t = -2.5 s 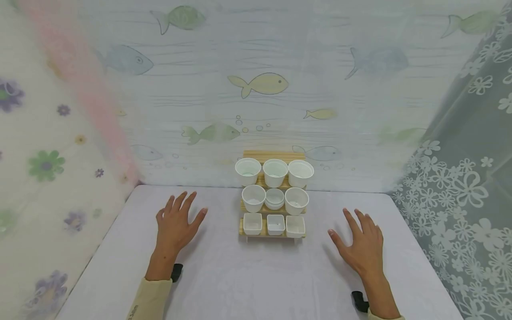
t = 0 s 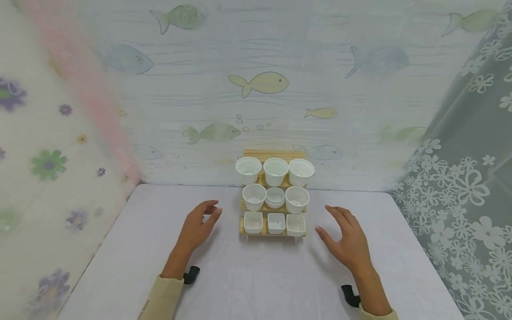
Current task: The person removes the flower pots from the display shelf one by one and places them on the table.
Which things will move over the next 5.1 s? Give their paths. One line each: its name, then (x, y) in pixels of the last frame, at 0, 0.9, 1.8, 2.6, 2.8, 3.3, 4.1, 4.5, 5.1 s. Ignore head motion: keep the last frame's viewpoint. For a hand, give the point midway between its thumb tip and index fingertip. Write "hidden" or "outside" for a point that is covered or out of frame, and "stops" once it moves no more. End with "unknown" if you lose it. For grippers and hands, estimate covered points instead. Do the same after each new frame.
left hand: (218, 205) (227, 213) (239, 215) (244, 228) stops
right hand: (319, 218) (314, 218) (306, 218) (303, 226) (302, 227) (301, 230) stops

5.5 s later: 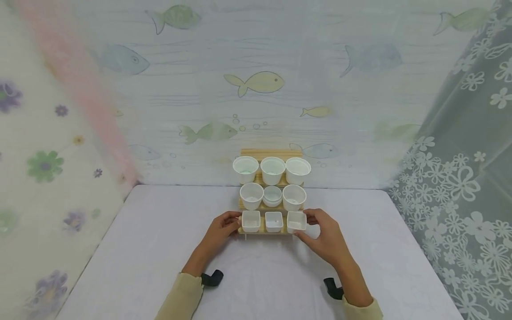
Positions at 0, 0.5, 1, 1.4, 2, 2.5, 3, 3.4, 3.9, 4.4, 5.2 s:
small square white flower pot: (297, 222) (296, 223) (294, 225) (290, 227) (280, 232) (276, 242) (269, 246) (263, 249) (258, 252) (255, 256) (255, 259)
right hand: (296, 223) (296, 224) (295, 226) (291, 228) (281, 234) (277, 244) (270, 248) (265, 251) (261, 254) (258, 257) (256, 258)

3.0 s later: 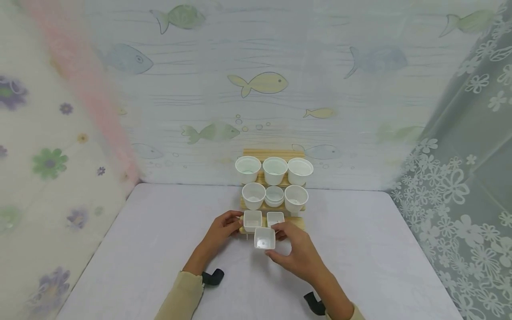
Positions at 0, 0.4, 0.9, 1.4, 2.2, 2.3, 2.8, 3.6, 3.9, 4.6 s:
small square white flower pot: (265, 239) (260, 242) (255, 245) (253, 248) (252, 251) (252, 251) (252, 251) (251, 248) stops
right hand: (266, 241) (261, 244) (257, 246) (255, 249) stops

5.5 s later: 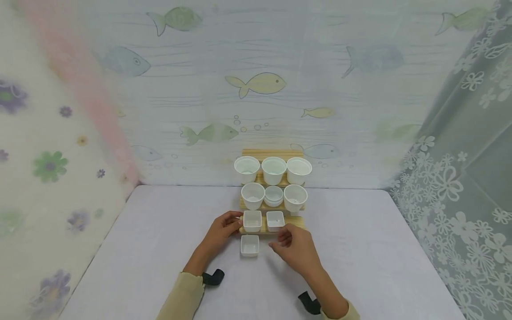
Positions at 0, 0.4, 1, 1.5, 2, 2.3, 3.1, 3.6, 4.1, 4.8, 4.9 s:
small square white flower pot: (275, 221) (275, 221) (275, 221) (274, 221) (269, 214) (268, 211) (268, 215) (269, 223) (271, 227) (271, 231) (271, 232)
left hand: (241, 219) (241, 219) (241, 219) (241, 219) (240, 211) (239, 208) (239, 208) (240, 213) stops
right hand: (271, 240) (281, 230) (277, 225) (275, 226) (270, 216) (268, 212) (269, 216) (270, 224) (271, 229) (272, 234) (272, 235)

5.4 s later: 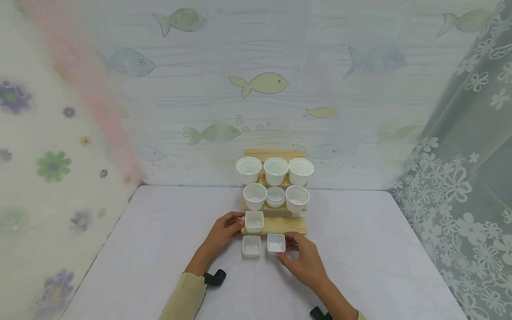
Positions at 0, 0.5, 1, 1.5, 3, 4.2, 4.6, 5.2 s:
right hand: (277, 246) (277, 248) (276, 247) (276, 248) (272, 236) (270, 239) (267, 238) (261, 229)

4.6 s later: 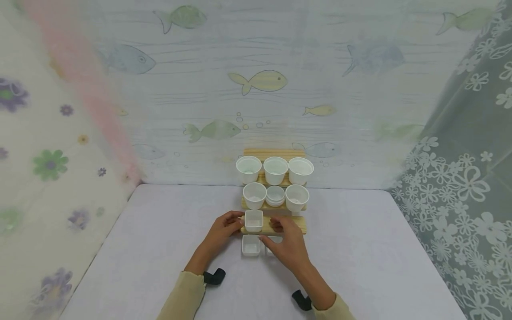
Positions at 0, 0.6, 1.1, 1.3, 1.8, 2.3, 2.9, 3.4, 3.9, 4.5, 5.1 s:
small square white flower pot: (254, 220) (254, 220) (254, 220) (252, 215) (253, 216) (254, 219) (256, 222) (258, 222) (260, 219) (263, 216) (265, 216)
right hand: (263, 228) (257, 220) (253, 217) (252, 217) (250, 216) (253, 220) (255, 224) (257, 224) (258, 220) (260, 216) (261, 216)

